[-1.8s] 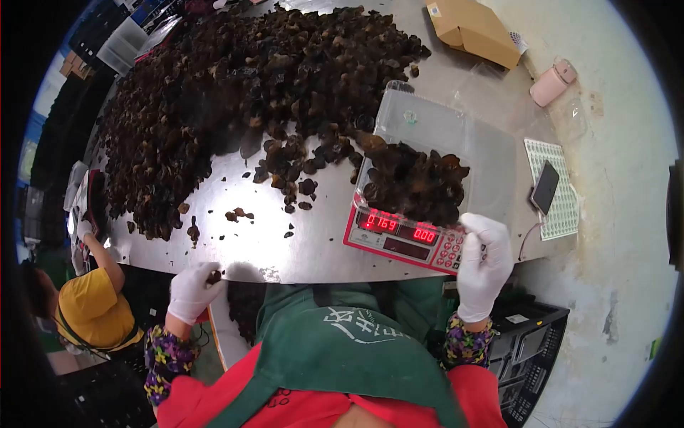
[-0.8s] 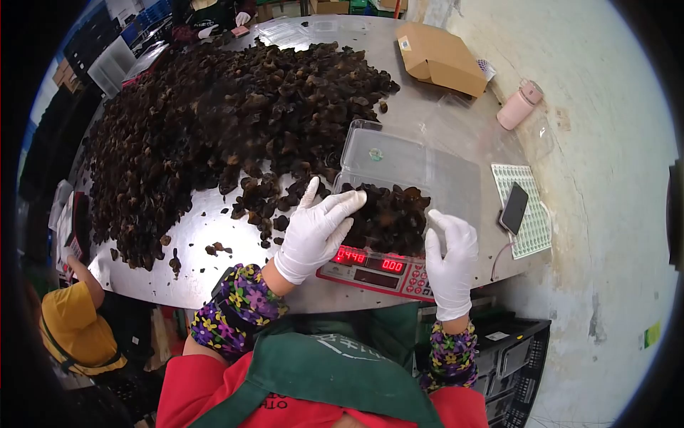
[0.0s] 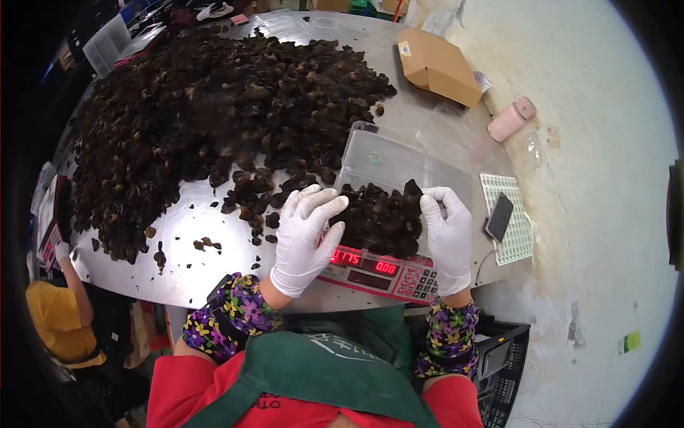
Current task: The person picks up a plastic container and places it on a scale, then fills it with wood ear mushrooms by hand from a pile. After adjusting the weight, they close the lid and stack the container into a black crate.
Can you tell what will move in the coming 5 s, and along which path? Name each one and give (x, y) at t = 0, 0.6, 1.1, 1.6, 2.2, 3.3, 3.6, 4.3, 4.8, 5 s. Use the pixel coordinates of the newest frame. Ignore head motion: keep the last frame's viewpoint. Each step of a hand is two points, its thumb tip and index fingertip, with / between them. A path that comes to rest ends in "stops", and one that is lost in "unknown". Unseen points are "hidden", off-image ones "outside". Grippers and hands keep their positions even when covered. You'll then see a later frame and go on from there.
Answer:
left hand: (334, 226)/(343, 201) (288, 254)/(305, 233) (142, 320)/(136, 297) (301, 238)/(302, 208) (278, 203)/(279, 189) (332, 194)/(339, 175) (399, 198)/(408, 176) (332, 176)/(337, 155) (207, 251)/(206, 238) (174, 301)/(169, 292)
right hand: (420, 196)/(417, 199) (417, 231)/(409, 225) (467, 209)/(456, 204) (459, 194)/(448, 182) (466, 192)/(456, 174) (464, 235)/(458, 220) (464, 236)/(456, 223) (452, 237)/(444, 226) (470, 240)/(460, 228) (476, 232)/(467, 218)

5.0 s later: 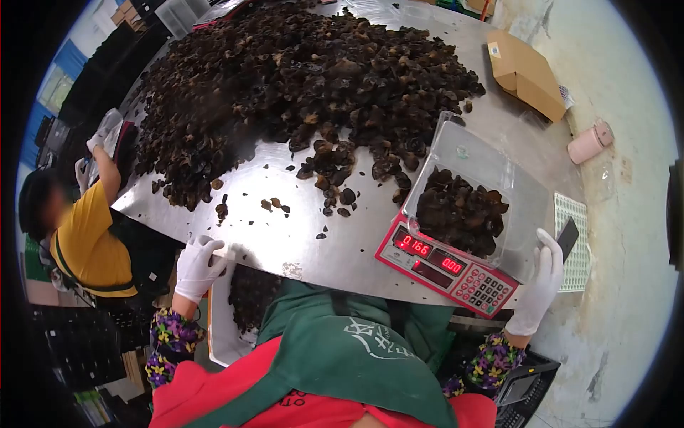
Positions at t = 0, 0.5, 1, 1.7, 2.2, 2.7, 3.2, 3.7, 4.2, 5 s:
clear plastic clamshell container: (464, 201) (465, 202) (464, 213) (487, 230) (518, 420) hidden hidden hidden hidden hidden
clear plastic clamshell container: hidden hidden hidden hidden hidden hidden (517, 166) (479, 192) (453, 190) (460, 195)
handful of wood ear mushrooms: hidden hidden hidden hidden hidden hidden hidden hidden (271, 163) (449, 190)
handful of wood ear mushrooms: hidden hidden hidden hidden hidden hidden hidden hidden (310, 165) (324, 167)
left hand: (228, 254)/(224, 244) (410, 220)/(409, 196) (409, 217)/(412, 205) (435, 270)/(436, 255) (407, 250)/(414, 235) (332, 202)/(336, 192) (278, 182)/(280, 178) (327, 161)/(329, 150) (258, 158)/(271, 151) (328, 175)/(323, 152)
right hand: (545, 249)/(539, 234) (535, 184)/(520, 172) (497, 258)/(502, 250) (499, 284)/(500, 262) outside (607, 312)/(608, 304) (527, 176)/(528, 173) (543, 217)/(541, 205) (446, 267)/(458, 230) (453, 257)/(460, 231)

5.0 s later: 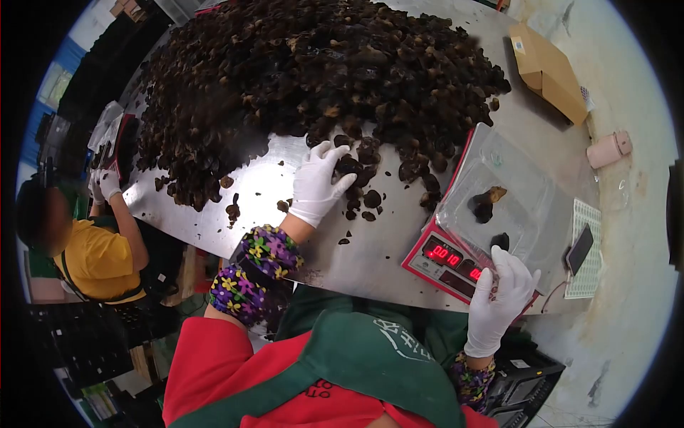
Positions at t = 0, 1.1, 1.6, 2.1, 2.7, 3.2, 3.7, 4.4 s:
handful of wood ear mushrooms: (347, 167) (501, 233) (497, 242) (497, 242) (497, 242) hidden hidden hidden
handful of wood ear mushrooms: hidden (349, 173) (347, 172) (372, 150) (496, 195) (470, 217) stops
handful of wood ear mushrooms: hidden hidden hidden hidden hidden hidden (346, 116) (356, 154)
left hand: (353, 176)/(347, 151) (489, 236)/(505, 219) (338, 184)/(348, 168) (377, 157)/(373, 140) (496, 202)/(505, 190) (379, 134)/(376, 126) (355, 116)/(350, 108) (363, 153)/(356, 152)
right hand: (485, 272)/(496, 249) (497, 279)/(502, 260) (512, 277)/(513, 260) (516, 280)/(519, 263) (513, 281)/(516, 264) (521, 288)/(524, 273) stops

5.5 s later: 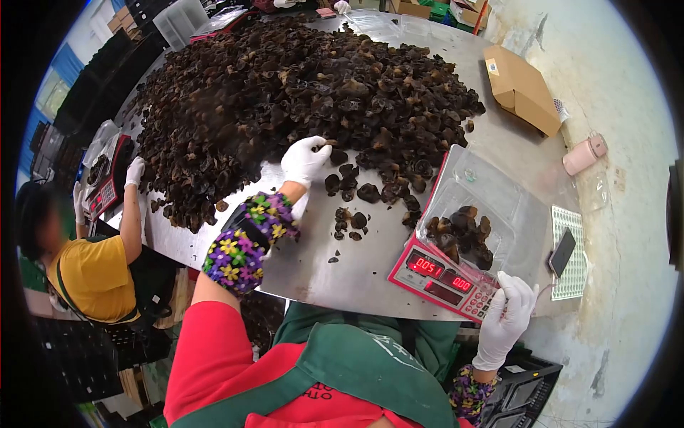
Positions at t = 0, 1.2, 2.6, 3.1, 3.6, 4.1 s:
handful of wood ear mushrooms: (322, 147) (341, 172) (457, 221) hidden hidden hidden
left hand: (329, 150)/(325, 146) (346, 182)/(349, 169) (392, 200)/(392, 185) (332, 174)/(342, 175) (331, 204)/(332, 202) (332, 171)/(330, 162)
right hand: (501, 292)/(501, 277) (514, 294)/(515, 280) (501, 286)/(502, 270) (506, 282)/(505, 267) unknown

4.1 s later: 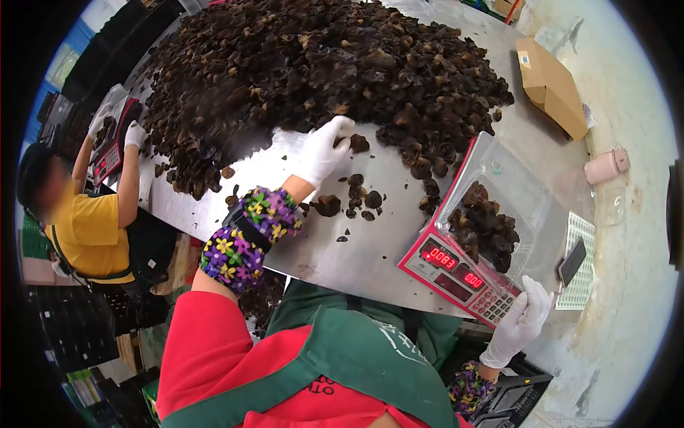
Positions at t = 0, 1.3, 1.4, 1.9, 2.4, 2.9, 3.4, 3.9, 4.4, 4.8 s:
handful of wood ear mushroom scraps: (351, 199) (351, 199) (351, 199) (376, 205) (361, 211) (369, 217) (362, 220) hidden hidden hidden
left hand: (350, 144)/(349, 134) (246, 199)/(230, 179) (250, 197)/(232, 177) (377, 215)/(382, 182) (364, 197)/(367, 157) (397, 224)/(411, 188) (383, 243)/(385, 227) (236, 260)/(230, 260) (298, 134)/(297, 122) (391, 86)/(380, 57)
right hand: (523, 295)/(527, 280) (502, 297)/(504, 284) (501, 292)/(505, 280) (513, 302)/(517, 290) (520, 303)/(520, 289) (508, 300)/(509, 287) (484, 302)/(482, 289) (389, 304)/(382, 291) (334, 293)/(328, 256) (356, 272)/(338, 250)

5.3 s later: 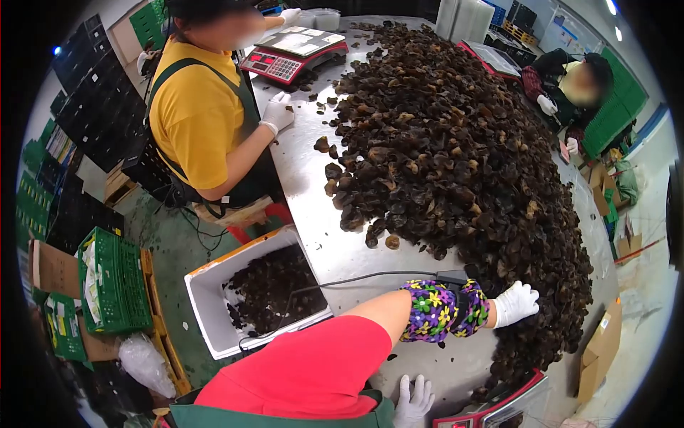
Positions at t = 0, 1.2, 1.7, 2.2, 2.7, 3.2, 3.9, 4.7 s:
brown wood ear mushroom piece: hidden hidden hidden hidden (467, 325) (467, 325) (456, 341) (397, 331)
left hand: (525, 310)/(529, 306) (517, 298)/(535, 288) (494, 340)/(492, 339) (447, 365)/(469, 361) (457, 340)/(467, 336) (480, 299)/(490, 292) (453, 335)/(460, 331) (402, 322)/(409, 323)
right hand: (397, 394)/(402, 378) (380, 393)/(404, 375) (380, 391)/(404, 376) (378, 394)/(405, 378) stops

